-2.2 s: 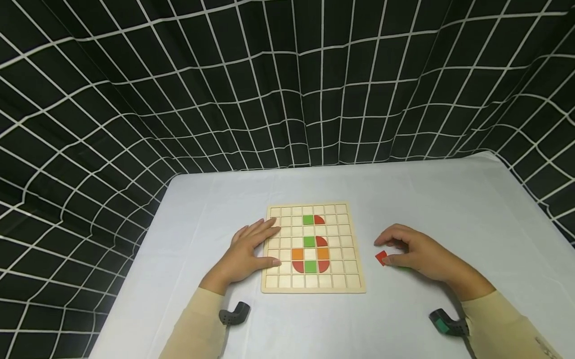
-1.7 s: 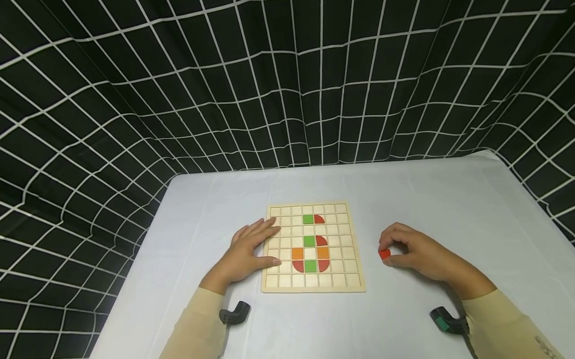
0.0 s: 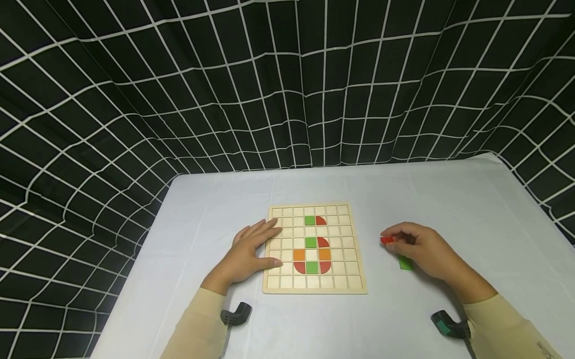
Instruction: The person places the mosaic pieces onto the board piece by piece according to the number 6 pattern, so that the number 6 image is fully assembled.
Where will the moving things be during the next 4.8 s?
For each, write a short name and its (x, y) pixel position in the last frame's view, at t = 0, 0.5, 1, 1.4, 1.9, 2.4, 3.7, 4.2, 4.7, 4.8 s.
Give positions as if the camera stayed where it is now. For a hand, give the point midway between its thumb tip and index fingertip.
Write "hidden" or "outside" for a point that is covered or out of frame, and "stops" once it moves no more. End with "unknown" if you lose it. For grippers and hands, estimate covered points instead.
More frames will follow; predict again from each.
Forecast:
red quarter-circle tile: (387, 240) (387, 236) (382, 238) (375, 238) (354, 238) (336, 233) (301, 221) stops
right hand: (391, 241) (391, 238) (385, 236) (380, 238) (359, 238) (341, 233) (307, 219) (303, 216) stops

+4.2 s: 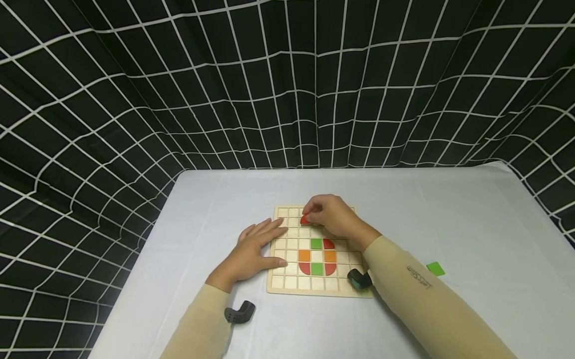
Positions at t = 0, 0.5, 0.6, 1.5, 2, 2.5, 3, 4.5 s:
right hand: (310, 217) (310, 217) (310, 217) (310, 210) (312, 198) (317, 186) (333, 187) (419, 207)

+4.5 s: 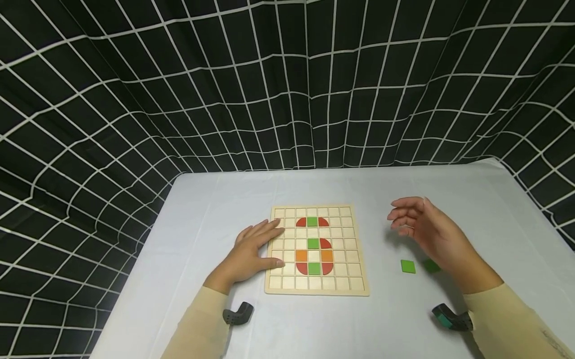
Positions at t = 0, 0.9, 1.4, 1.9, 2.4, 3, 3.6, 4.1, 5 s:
green square tile: (431, 266) (431, 266) (431, 266) (431, 266) (429, 263) (429, 263) (431, 258) (431, 255) (407, 250)
right hand: (411, 205) (432, 234) (442, 243) (437, 255) (437, 260) (437, 262) (439, 255) (438, 251) (414, 247)

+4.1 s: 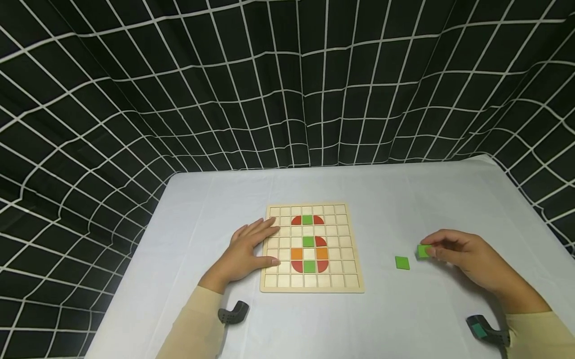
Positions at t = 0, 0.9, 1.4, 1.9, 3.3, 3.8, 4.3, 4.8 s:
green square tile: (424, 251) (401, 246) (378, 246) (354, 240) (313, 212) (300, 219) (298, 228) (297, 229)
right hand: (432, 247) (408, 244) (384, 242) (359, 239) (320, 210) (308, 216) (304, 225) (303, 225)

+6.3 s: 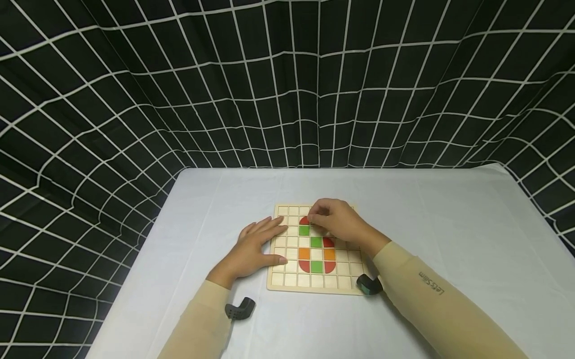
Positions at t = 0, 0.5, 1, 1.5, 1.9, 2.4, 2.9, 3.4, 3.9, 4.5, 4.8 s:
right hand: (314, 219) (320, 209) (331, 208) (351, 211) (366, 219) (383, 224) (395, 226) (403, 228) (410, 227) (412, 234) (415, 239)

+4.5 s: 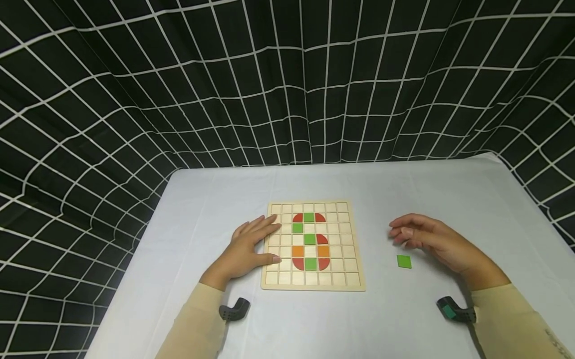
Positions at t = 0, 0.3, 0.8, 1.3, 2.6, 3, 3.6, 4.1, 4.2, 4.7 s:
green square tile: (404, 261) (404, 261) (404, 261) (404, 260) (406, 239) (407, 234) (407, 230) (406, 228) stops
right hand: (404, 228) (407, 233) (406, 248) (402, 254) (405, 242) (408, 236) (410, 230) (414, 227) (413, 226) (416, 223)

